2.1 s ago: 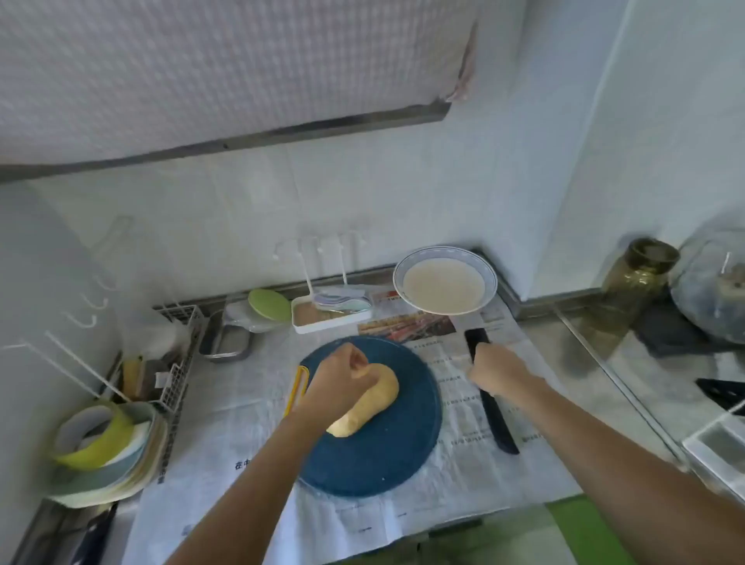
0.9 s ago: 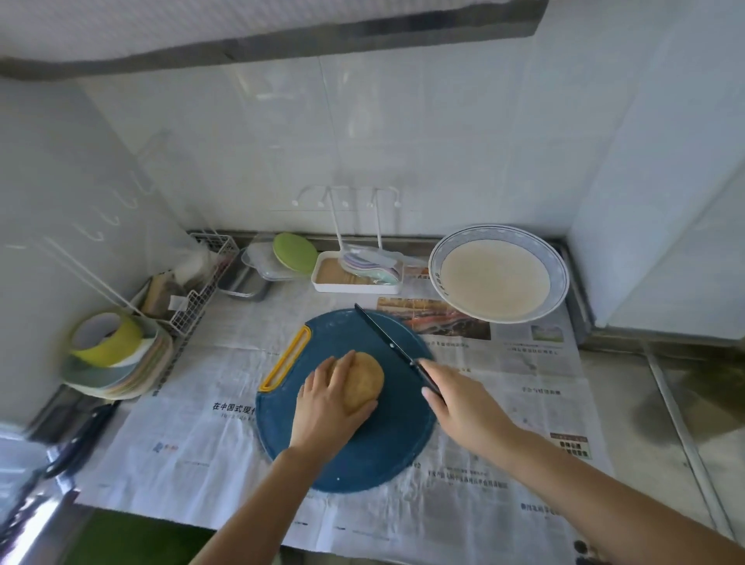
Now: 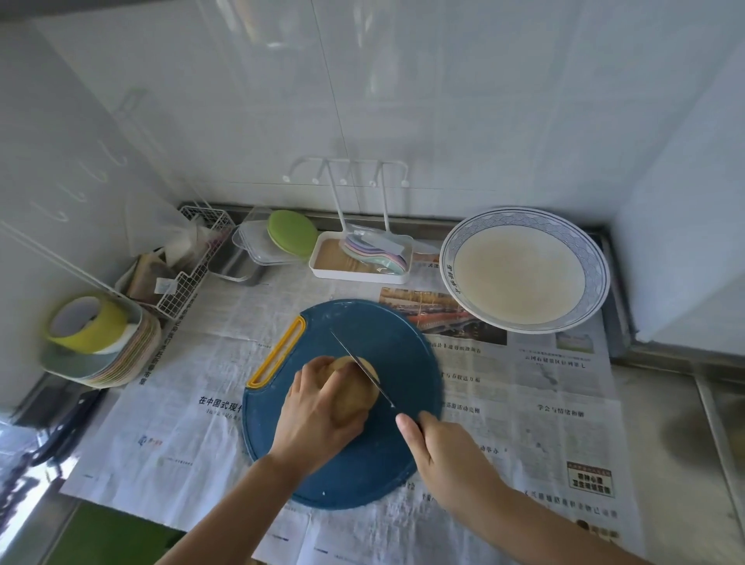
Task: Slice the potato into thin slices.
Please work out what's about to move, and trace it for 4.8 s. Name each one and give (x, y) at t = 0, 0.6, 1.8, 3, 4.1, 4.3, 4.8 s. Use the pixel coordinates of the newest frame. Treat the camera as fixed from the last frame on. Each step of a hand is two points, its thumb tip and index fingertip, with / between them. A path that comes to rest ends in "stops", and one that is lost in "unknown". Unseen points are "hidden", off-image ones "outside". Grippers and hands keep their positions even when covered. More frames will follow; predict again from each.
black kitchen knife: (391, 405) (388, 401) (389, 396) (394, 403) (375, 384) (376, 385) (359, 364)
left hand: (367, 416)/(356, 364) (369, 412)/(355, 361) (367, 415)/(357, 363) (367, 404)/(347, 359) (367, 403)/(350, 357) stops
right hand: (398, 418)/(417, 451) (393, 406)/(413, 449) (387, 384)/(404, 425) (403, 411)/(425, 452) (377, 380)/(404, 419) (377, 379)/(400, 417) (358, 355)/(374, 395)

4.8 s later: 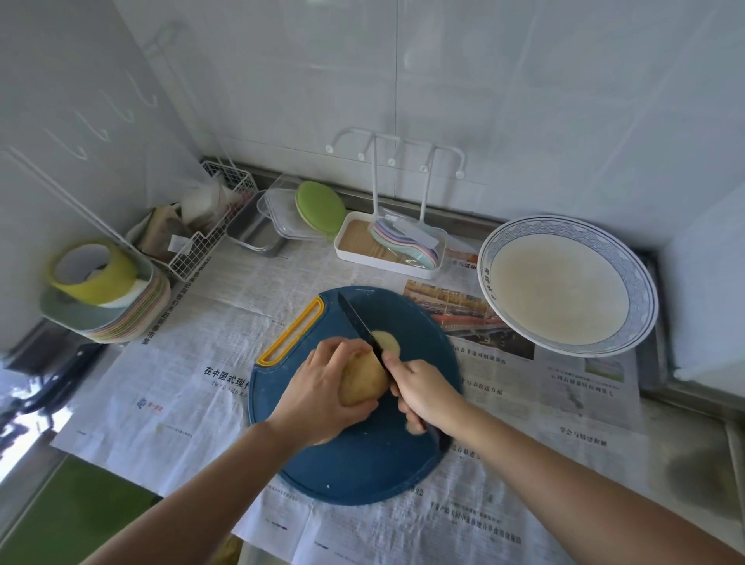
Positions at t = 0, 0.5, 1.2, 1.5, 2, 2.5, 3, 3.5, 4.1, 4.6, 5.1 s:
peeled potato: (354, 384) (347, 393) (334, 401) (348, 386) stops
black kitchen knife: (385, 361) (443, 407) (449, 403) (436, 390) (413, 406) (416, 408) (403, 394) (382, 376) (403, 380) (412, 403) (400, 409)
small notched potato slice: (416, 428) (416, 428) (439, 380) stops
left hand: (379, 405)/(372, 347) (363, 421)/(363, 350) (356, 424)/(337, 360) (375, 404)/(358, 349) (372, 402)/(357, 349) (375, 403)/(360, 352) (372, 401)/(359, 349) (369, 403)/(359, 349) (366, 402)/(355, 356) stops
right hand: (384, 350)/(396, 395) (444, 396)/(467, 448) (453, 399)/(481, 434) (442, 381)/(463, 426) (422, 409)/(448, 457) (422, 407)/(453, 453) (407, 387)/(435, 440) (386, 373)/(410, 413) (406, 359)/(413, 407) (413, 392)/(434, 440) (405, 411)/(429, 459)

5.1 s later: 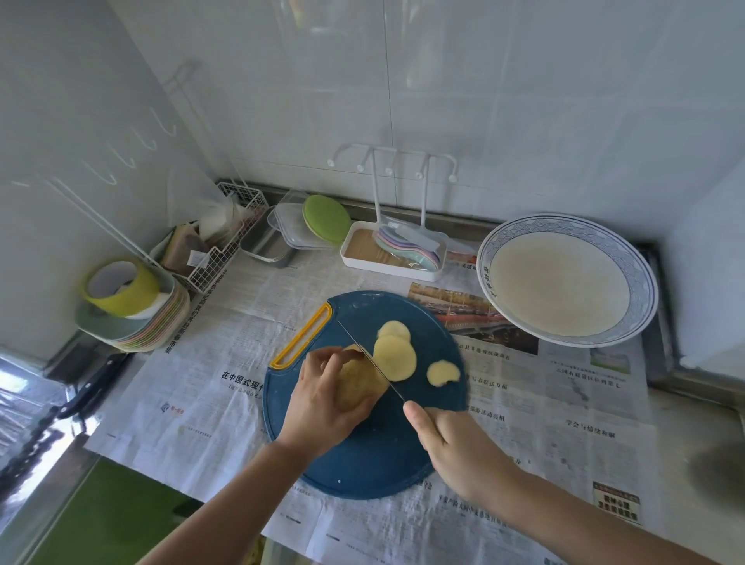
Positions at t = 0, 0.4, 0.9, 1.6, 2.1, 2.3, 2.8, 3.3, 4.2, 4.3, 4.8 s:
black kitchen knife: (402, 400) (410, 394) (392, 388) (388, 386) (387, 387) (385, 386) (385, 389) (384, 390) (402, 386) (402, 393) (404, 400)
right hand: (406, 401)/(431, 447) (411, 382)/(431, 437) (394, 377)/(415, 423) (389, 377)/(412, 420) (389, 383)/(412, 425) (386, 386)/(408, 426) (384, 381)/(407, 423) (387, 386)/(407, 426) (404, 372)/(423, 423) (406, 381)/(429, 434) (408, 387)/(430, 442)

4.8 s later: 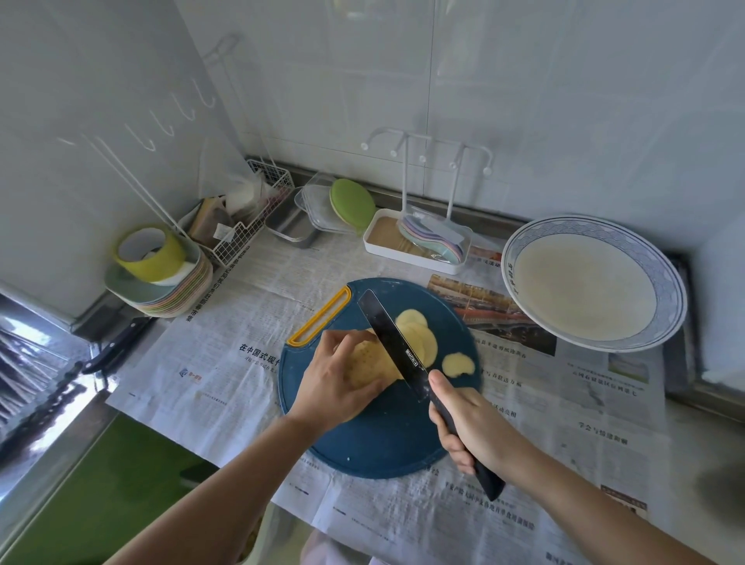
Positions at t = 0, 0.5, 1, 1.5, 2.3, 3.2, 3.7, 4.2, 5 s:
peeled potato: (364, 368) (365, 367) (360, 367) (359, 366) (360, 367) (359, 366) (353, 365) (350, 375) (352, 379)
black kitchen knife: (423, 384) (420, 383) (404, 375) (397, 373) (397, 380) (391, 389) (393, 389) (415, 387) (393, 402)
left hand: (387, 381)/(376, 337) (389, 379)/(375, 338) (389, 376)/(370, 335) (384, 373)/(371, 333) (388, 381)/(375, 336) (387, 380)/(373, 337) (381, 375)/(366, 331) (377, 384)/(357, 338) (374, 383)/(356, 339)
right hand: (427, 373)/(445, 428) (422, 365)/(442, 418) (405, 358)/(424, 405) (397, 361)/(410, 406) (397, 376)/(411, 421) (391, 375)/(402, 418) (397, 376)/(404, 421) (421, 374)/(430, 423) (396, 390)/(411, 435)

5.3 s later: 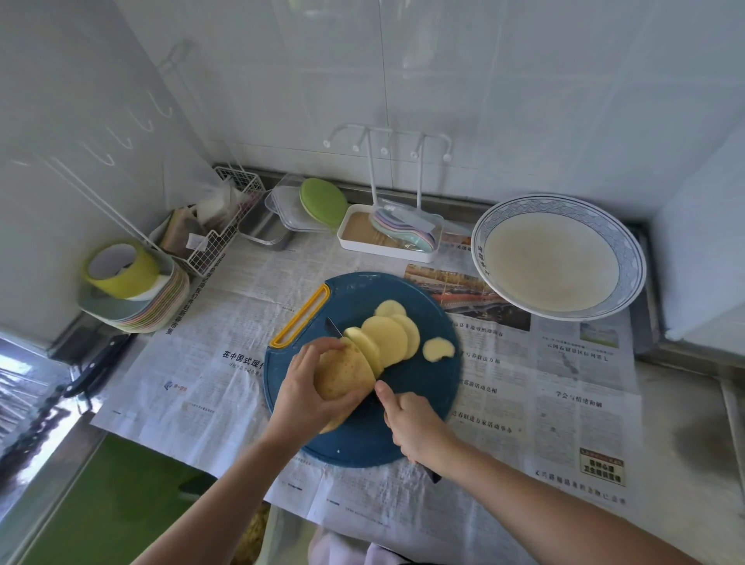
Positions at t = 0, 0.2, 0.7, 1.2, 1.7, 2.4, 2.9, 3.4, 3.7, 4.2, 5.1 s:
peeled potato: (341, 376) (342, 378) (328, 377) (337, 373) (335, 372) (332, 371) (326, 368) (323, 366) (321, 366) (326, 369) (329, 374)
black kitchen knife: (377, 388) (377, 388) (388, 383) (394, 376) (393, 377) (378, 376) (363, 372) (360, 380) (361, 383) (380, 371) (383, 381)
left hand: (366, 392)/(346, 345) (368, 394)/(347, 346) (354, 382)/(327, 344) (357, 374)/(343, 340) (353, 375)/(344, 342) (350, 372)/(341, 340) (346, 370)/(340, 336) (341, 366)/(337, 332) (340, 367)/(336, 334) (346, 374)/(333, 341) (346, 374)/(334, 342)
right hand: (378, 382)/(398, 425) (378, 380)/(396, 424) (388, 370)/(405, 410) (394, 358)/(417, 405) (392, 364)/(416, 412) (375, 361)/(399, 408) (361, 358)/(381, 400) (356, 367)/(371, 406) (362, 371)/(372, 411) (381, 356)/(392, 403) (384, 365)/(408, 418)

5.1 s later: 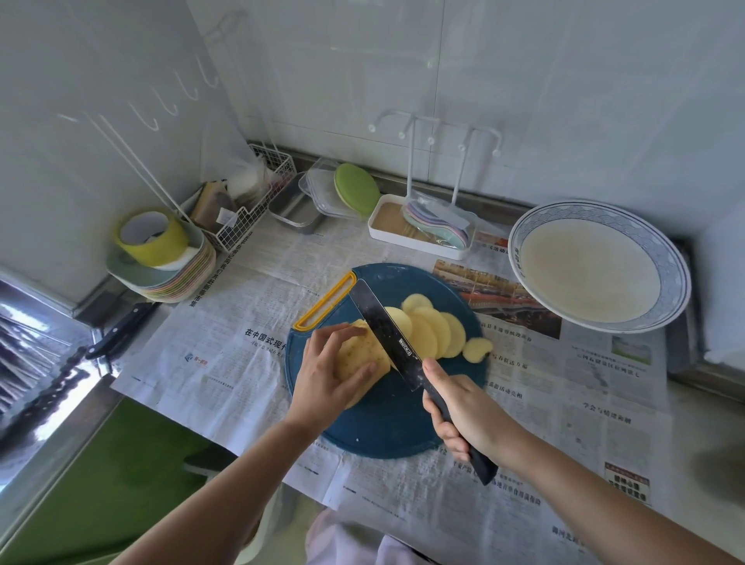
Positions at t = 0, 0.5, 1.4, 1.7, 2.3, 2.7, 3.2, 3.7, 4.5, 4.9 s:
peeled potato: (359, 361) (357, 358) (352, 356) (353, 356) (350, 354) (341, 348) (347, 359) stops
black kitchen knife: (417, 374) (413, 371) (386, 362) (383, 364) (382, 364) (378, 367) (393, 362) (409, 370) (406, 373) (401, 373)
left hand: (376, 363)/(365, 330) (374, 363)/(360, 333) (370, 359)/(357, 331) (371, 361)/(359, 332) (368, 356)/(357, 329) (355, 334)/(350, 317) (370, 376)/(350, 333) (367, 373)/(343, 335) stops
right hand: (420, 358)/(439, 414) (418, 355)/(439, 411) (387, 353)/(399, 399) (383, 356)/(399, 397) (381, 355)/(400, 395) (377, 356)/(389, 397) (397, 347)/(408, 393) (415, 354)/(431, 408) (410, 361)/(430, 414) (406, 362)/(425, 411)

